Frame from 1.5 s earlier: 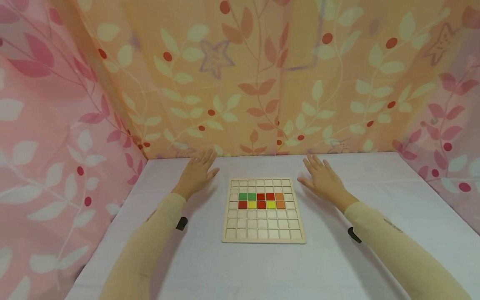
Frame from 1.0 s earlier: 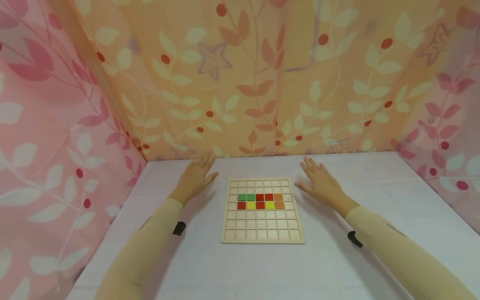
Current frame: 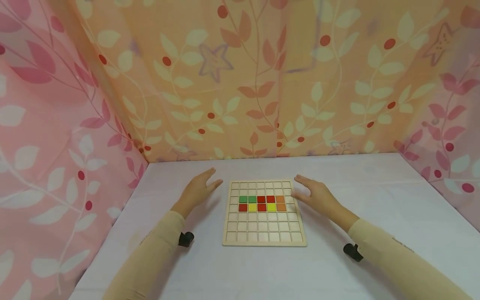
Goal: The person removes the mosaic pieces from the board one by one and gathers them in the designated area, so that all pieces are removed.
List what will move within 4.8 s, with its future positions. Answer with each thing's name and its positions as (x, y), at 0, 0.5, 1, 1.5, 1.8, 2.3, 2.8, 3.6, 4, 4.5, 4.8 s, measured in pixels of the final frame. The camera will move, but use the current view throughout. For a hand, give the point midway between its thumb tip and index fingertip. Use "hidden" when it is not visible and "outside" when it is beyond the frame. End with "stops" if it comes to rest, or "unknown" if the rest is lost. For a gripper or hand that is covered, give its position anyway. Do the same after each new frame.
left hand: (217, 175) (220, 181) (222, 190) (226, 196) (227, 199) stops
right hand: (294, 186) (289, 190) (286, 196) (284, 198) stops

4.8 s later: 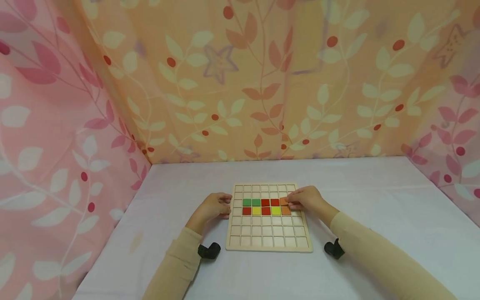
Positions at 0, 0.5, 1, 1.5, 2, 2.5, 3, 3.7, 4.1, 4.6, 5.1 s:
orange square tile: (283, 202) (291, 198) (304, 196) (309, 196) (314, 198) stops
right hand: (287, 199) (294, 196) (307, 193) (312, 195) (317, 196) (317, 198) (317, 198) (317, 199) (309, 190) (292, 194) (282, 197)

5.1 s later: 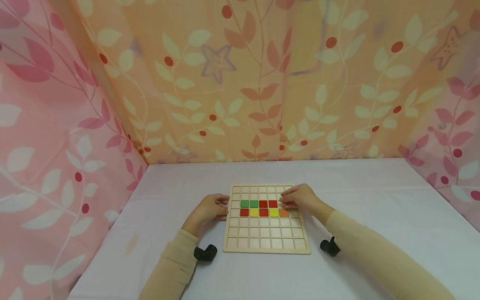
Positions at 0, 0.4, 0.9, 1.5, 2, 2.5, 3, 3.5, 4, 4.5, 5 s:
red square tile: (273, 203) (273, 203) (273, 204) (272, 204) (272, 203) (278, 200) (298, 197) (315, 196) (326, 197) stops
right hand: (280, 198) (277, 200) (275, 201) (275, 202) (274, 200) (280, 197) (300, 194) (317, 194) (327, 195) stops

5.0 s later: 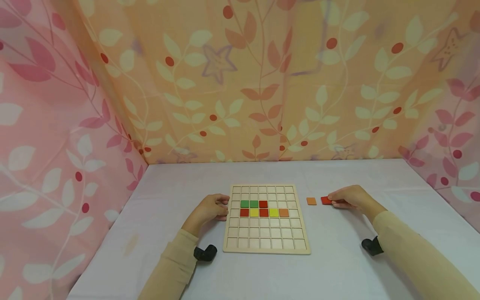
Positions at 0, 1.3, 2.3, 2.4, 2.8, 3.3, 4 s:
right hand: (328, 198) (305, 194) (270, 201) (269, 202) (265, 203) stops

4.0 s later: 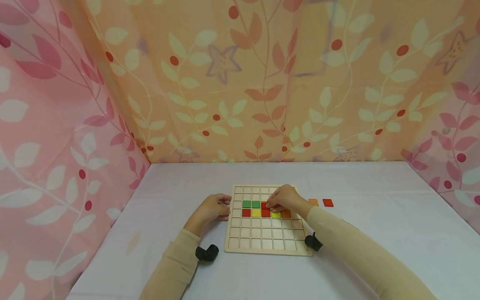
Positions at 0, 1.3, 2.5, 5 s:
red square tile: (265, 205) (266, 201) (312, 197) hidden
right hand: (266, 205) (267, 199) (313, 194) unknown

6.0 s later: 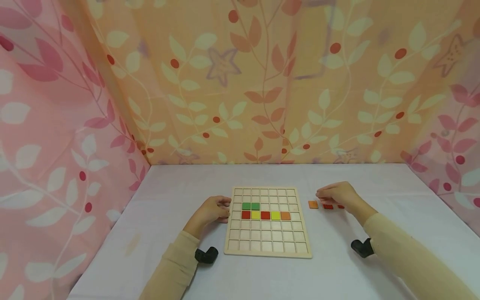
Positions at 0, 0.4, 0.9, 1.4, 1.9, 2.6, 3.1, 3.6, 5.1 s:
green square tile: (255, 207) (255, 207) (255, 207) (255, 207) (255, 207) (255, 206) (255, 206) (255, 206) (296, 197)
right hand: (318, 194) (289, 197) (271, 199) (261, 201) (258, 202) (257, 204) (257, 205) (257, 204) (298, 194)

